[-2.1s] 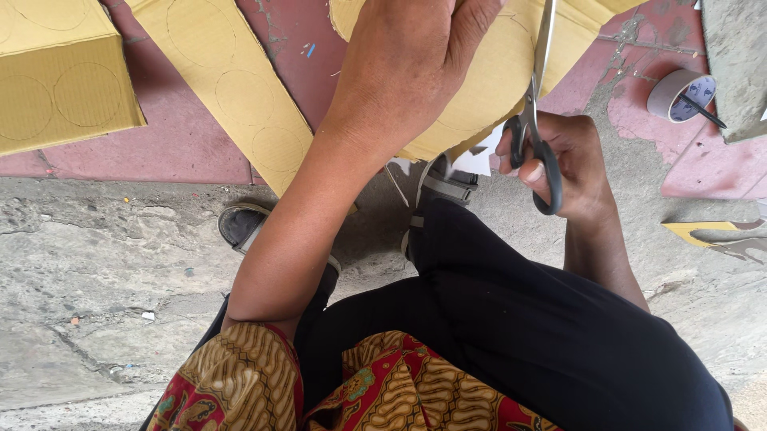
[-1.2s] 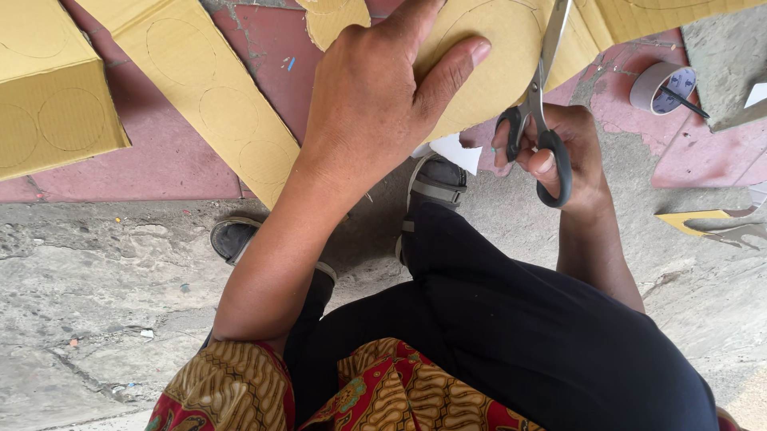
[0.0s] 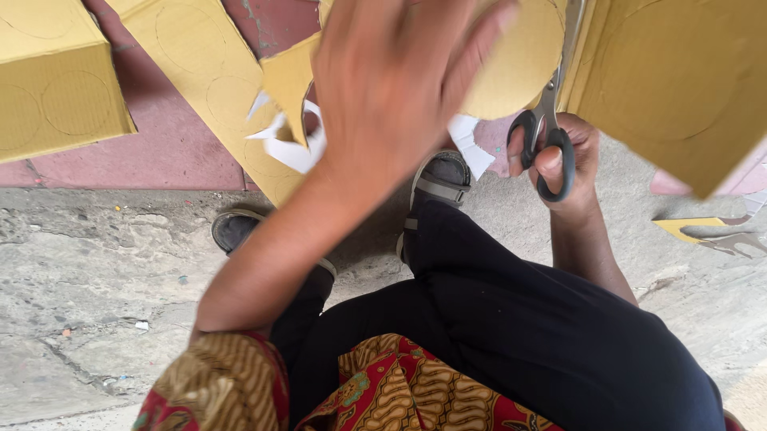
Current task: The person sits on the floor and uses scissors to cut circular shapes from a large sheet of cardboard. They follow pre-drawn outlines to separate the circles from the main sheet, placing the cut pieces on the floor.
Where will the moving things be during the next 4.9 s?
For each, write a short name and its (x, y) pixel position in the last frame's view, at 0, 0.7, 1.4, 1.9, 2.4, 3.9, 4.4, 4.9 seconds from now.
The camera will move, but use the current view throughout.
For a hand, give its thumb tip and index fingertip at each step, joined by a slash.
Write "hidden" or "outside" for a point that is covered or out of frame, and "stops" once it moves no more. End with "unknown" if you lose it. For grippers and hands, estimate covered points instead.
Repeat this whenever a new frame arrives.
black-handled scissors: (548, 102) (514, 88) (508, 52) (520, 59) (525, 58) (531, 87) (526, 81) (535, 88)
yellow cardboard sheet with white back and cut-out holes: (575, 60) (500, 42) (463, 30) (457, 22) (481, 12) (555, 41) (552, 43) (567, 1)
left hand: (511, 68)/(491, 36) (509, 15)/(494, 19) outside/(462, 4) (498, 16)/(479, 14) (491, 15)/(479, 6) (519, 42)/(513, 21) (502, 14)/(503, 18) (516, 44)/(509, 27)
right hand: (554, 166)/(517, 148) (559, 132)/(472, 161) (573, 82)/(479, 130) (570, 96)/(478, 133) (525, 127)/(499, 116) (501, 160)/(511, 134) (497, 149)/(513, 132) (506, 164)/(518, 139)

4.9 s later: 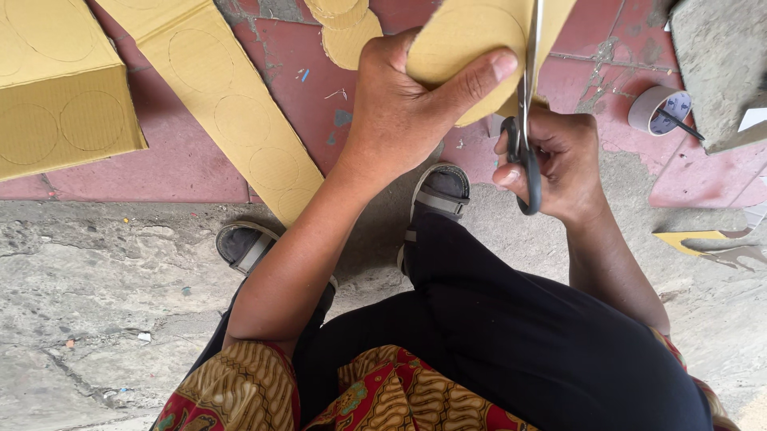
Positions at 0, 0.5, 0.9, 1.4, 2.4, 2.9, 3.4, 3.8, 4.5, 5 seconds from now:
black-handled scissors: (524, 108) (512, 105) (516, 109) (509, 98) (523, 106) (608, 78) (596, 84) (622, 100) (659, 106) (700, 103)
yellow cardboard sheet with white back and cut-out holes: (549, 30) (550, 30) (564, 37) (564, 29) (552, 82) (456, 64) (456, 64) (467, 58) (483, 94) (521, 93)
yellow cardboard circle: (467, 57) (458, 58) (464, 64) (452, 48) (475, 59) (460, 124) hidden hidden hidden hidden
left hand: (501, 69)/(496, 53) (495, 55)/(493, 45) (499, 75)/(492, 53) (484, 47)/(482, 43) (504, 80)/(496, 43) (464, 138)/(455, 115) (372, 20)/(348, 8) (429, 69)/(436, 39) (557, 157)/(572, 101) (468, 127)/(471, 145)
right hand: (497, 180)/(510, 156) (490, 176)/(493, 153) (488, 180)/(503, 156) (480, 167)/(488, 152) (500, 170)/(503, 162) (593, 108)/(564, 118) (571, 108)/(552, 129) (593, 101)/(580, 100) (659, 92)/(621, 70) (686, 103)/(663, 92)

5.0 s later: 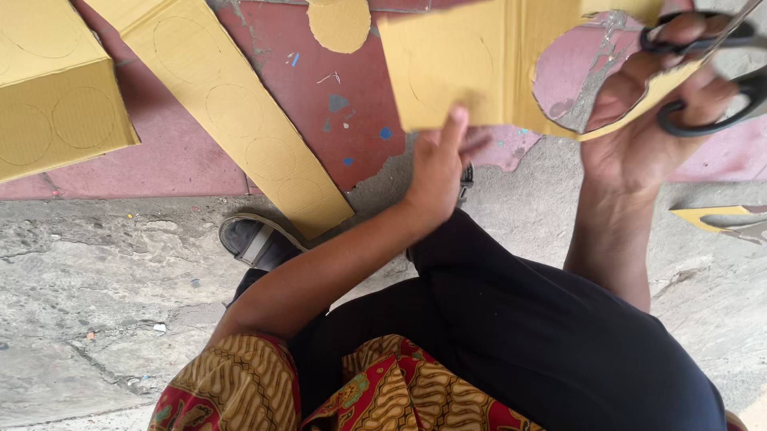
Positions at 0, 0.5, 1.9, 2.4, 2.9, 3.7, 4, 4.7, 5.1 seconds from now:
black-handled scissors: (719, 66) (559, 124) (637, 73) (522, 113) (482, 123) (477, 127) (482, 129) (528, 95) (520, 84)
yellow cardboard sheet with white back and cut-out holes: (521, 66) outside (535, 93) outside (397, 19) (429, 41) (451, 50) (491, 11) outside
yellow cardboard circle: hidden hidden hidden (368, 32) (383, 55) (397, 74) (411, 90) (463, 21) (474, 32)
left hand: (465, 106)/(469, 125) outside/(410, 10) (531, 104)/(509, 80) outside outside/(347, 3) outside (434, 18)/(414, 6) (368, 50)/outside (468, 32)/(462, 24)
right hand: (703, 68)/(677, 56) (543, 197)/(531, 171) (618, 60)/(622, 59) (501, 187)/(497, 144) (470, 197)/(468, 155) (456, 190)/(464, 166) (456, 192)/(458, 166) (519, 176)/(472, 132) (503, 162)/(475, 140)

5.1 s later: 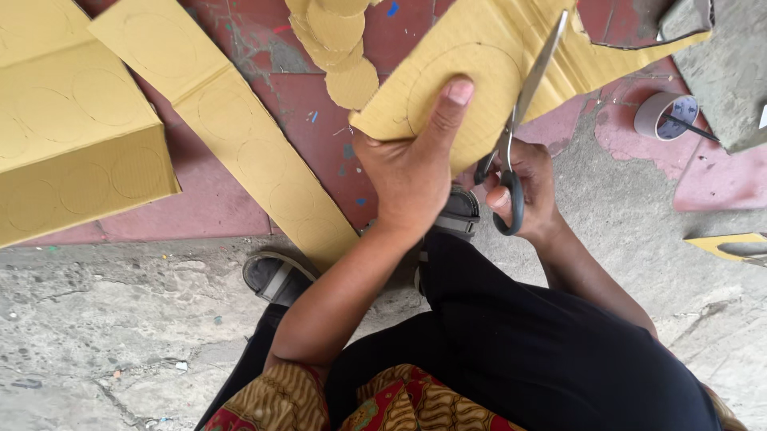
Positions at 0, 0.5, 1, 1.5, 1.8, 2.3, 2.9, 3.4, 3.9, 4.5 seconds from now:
black-handled scissors: (509, 132) (520, 126) (517, 130) (521, 134) (525, 129) (509, 128) (500, 113) (510, 113) (493, 120) (497, 135)
yellow cardboard sheet with white back and cut-out holes: (515, 66) (523, 64) (531, 74) (549, 87) (545, 93) (540, 77) (527, 67) (540, 78) (530, 85) (539, 100)
yellow cardboard circle: (463, 96) (466, 91) (467, 89) (467, 100) (461, 85) (464, 73) (452, 68) (461, 75) (444, 78) (443, 87)
left hand: (456, 97)/(453, 89) (470, 84)/(461, 73) (474, 84)/(466, 74) (478, 97)/(474, 84) (464, 91)/(454, 68) (471, 94)/(468, 89) (459, 79)/(455, 68) (466, 91)/(455, 68) (450, 78)/(457, 99) (459, 83)/(453, 77)
right hand: (498, 200)/(476, 179) (512, 197)/(496, 177) (500, 195)/(490, 179) (512, 203)/(495, 171) (509, 195)/(506, 178) (498, 194)/(478, 185) (534, 165)/(490, 176) (521, 173)/(487, 171) (485, 176)/(476, 177) (487, 190)/(482, 189)

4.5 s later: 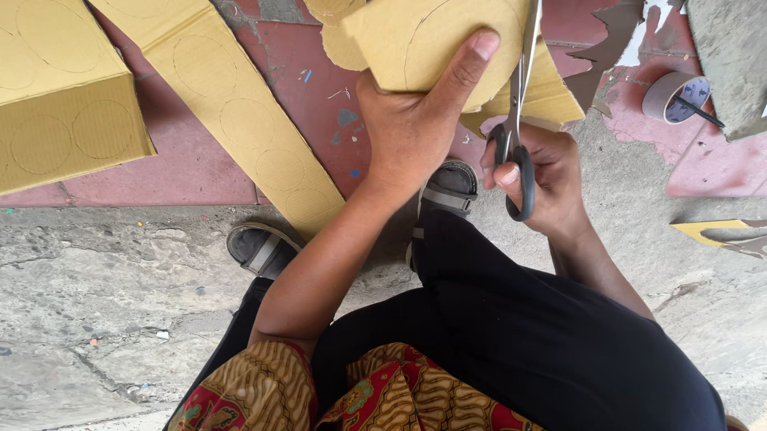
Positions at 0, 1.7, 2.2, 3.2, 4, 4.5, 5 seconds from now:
black-handled scissors: (515, 110) (503, 125) (512, 104) (513, 108) (510, 116) (518, 108) (516, 107)
yellow cardboard sheet with white back and cut-out holes: (575, 72) hidden (621, 4) stops
yellow cardboard circle: (465, 50) (457, 76) (462, 53) (469, 54) (467, 64) (465, 59) (462, 55)
left hand: (485, 47)/(475, 39) (493, 31)/(492, 30) (497, 54)/(496, 51) (502, 56)/(501, 42) (505, 79)/(496, 46) (495, 59)/(479, 10) (496, 43)/(495, 30)
right hand: (502, 171)/(490, 169) (483, 167)/(484, 158) (489, 177)/(486, 160) (492, 179)/(483, 162) (486, 177)/(484, 161) (489, 167)/(498, 156) (492, 174)/(489, 160)

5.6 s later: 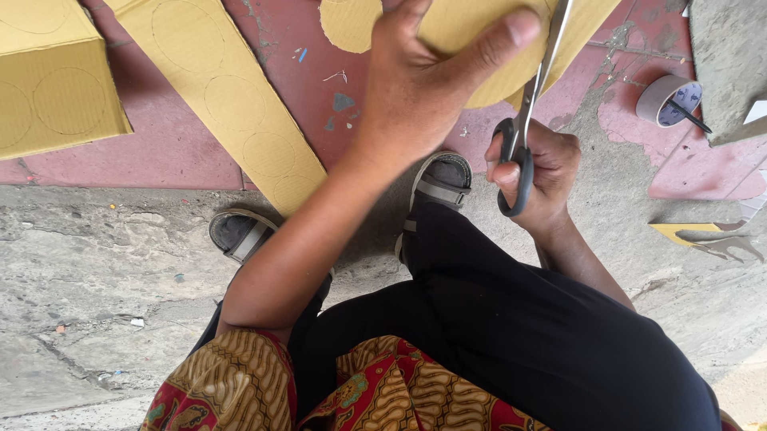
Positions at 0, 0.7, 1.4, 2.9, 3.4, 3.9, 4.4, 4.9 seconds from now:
black-handled scissors: (527, 105) (538, 114) (532, 121) (534, 95) (549, 85) (550, 70) (588, 50) (588, 50)
yellow cardboard sheet with white back and cut-out holes: (654, 7) (654, 7) (654, 7) (654, 7) (484, 63) (577, 87) (695, 157) hidden
yellow cardboard circle: (485, 42) (498, 56) (494, 74) hidden hidden outside stops
left hand: (519, 33)/(510, 5) (544, 57)/(538, 42) (530, 90)/(514, 34) unknown
right hand: (495, 172)/(490, 161) (503, 179)/(498, 160) (509, 189)/(498, 165) (508, 118)/(510, 134) (514, 117)/(524, 128) (572, 80)/(574, 113) (754, 141)/outside (741, 224)/(741, 218)

